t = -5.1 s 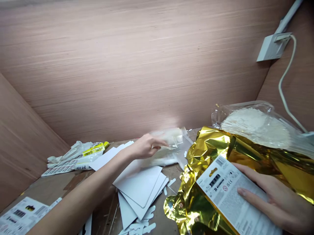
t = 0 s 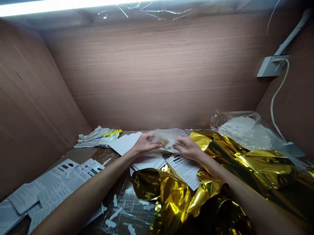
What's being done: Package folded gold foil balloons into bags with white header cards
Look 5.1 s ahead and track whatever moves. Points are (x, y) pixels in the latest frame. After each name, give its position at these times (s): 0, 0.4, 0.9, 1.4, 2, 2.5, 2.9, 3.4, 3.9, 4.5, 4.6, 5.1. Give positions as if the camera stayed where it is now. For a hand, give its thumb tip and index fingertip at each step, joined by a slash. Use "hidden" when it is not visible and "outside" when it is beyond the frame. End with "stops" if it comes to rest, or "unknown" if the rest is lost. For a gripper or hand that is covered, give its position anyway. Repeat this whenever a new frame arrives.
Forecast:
left hand: (163, 145)/(162, 140) (164, 144)/(161, 142) (162, 141)/(156, 143) (162, 142)/(157, 144) (161, 142)/(160, 141) (161, 142)/(160, 140) (160, 142)/(160, 140) (161, 144)/(160, 140) (149, 141)/(162, 137) (160, 146)/(163, 142) (158, 140)/(158, 143) (153, 134)/(156, 137)
right hand: (174, 146)/(175, 148) (173, 140)/(173, 134) (174, 137)/(175, 137) (171, 145)/(179, 127) (176, 144)/(172, 146) (173, 144)/(171, 147) (170, 149)/(168, 152) (173, 150)/(169, 152) (169, 161)/(172, 161) (172, 155)/(168, 142) (171, 155)/(168, 140) (171, 149)/(169, 151)

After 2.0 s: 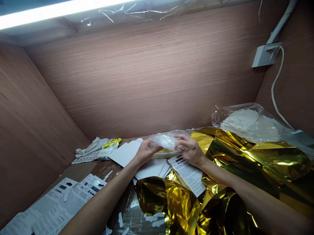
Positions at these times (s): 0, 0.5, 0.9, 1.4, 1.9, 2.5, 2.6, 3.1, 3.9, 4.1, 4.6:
stack of clear plastic bags: (165, 142) (166, 143) (165, 144) (165, 144) (164, 145) (164, 146) (165, 145) (162, 146) (161, 148) stops
left hand: (164, 147)/(162, 145) (163, 147)/(162, 145) (162, 147)/(162, 145) (164, 149)/(162, 145) (151, 148)/(164, 142) (163, 152)/(165, 147) (160, 145)/(160, 148) (154, 139)/(157, 142) (157, 146)/(155, 152) (159, 149)/(155, 154) (156, 143)/(152, 151)
right hand: (180, 148)/(175, 150) (177, 148)/(174, 151) (174, 154)/(172, 157) (177, 154)/(173, 157) (174, 167)/(177, 166) (176, 160)/(171, 146) (175, 159)/(170, 144) (174, 154)/(173, 155) (175, 151)/(166, 143) (174, 152)/(166, 149) (173, 153)/(167, 151)

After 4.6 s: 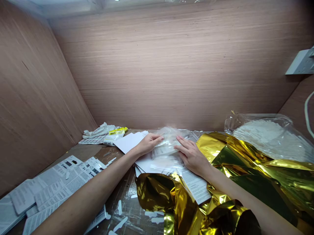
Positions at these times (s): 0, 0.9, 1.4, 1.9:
left hand: (164, 138)/(158, 145) (164, 136)/(165, 139) (170, 149)/(169, 138) (170, 138)/(172, 139)

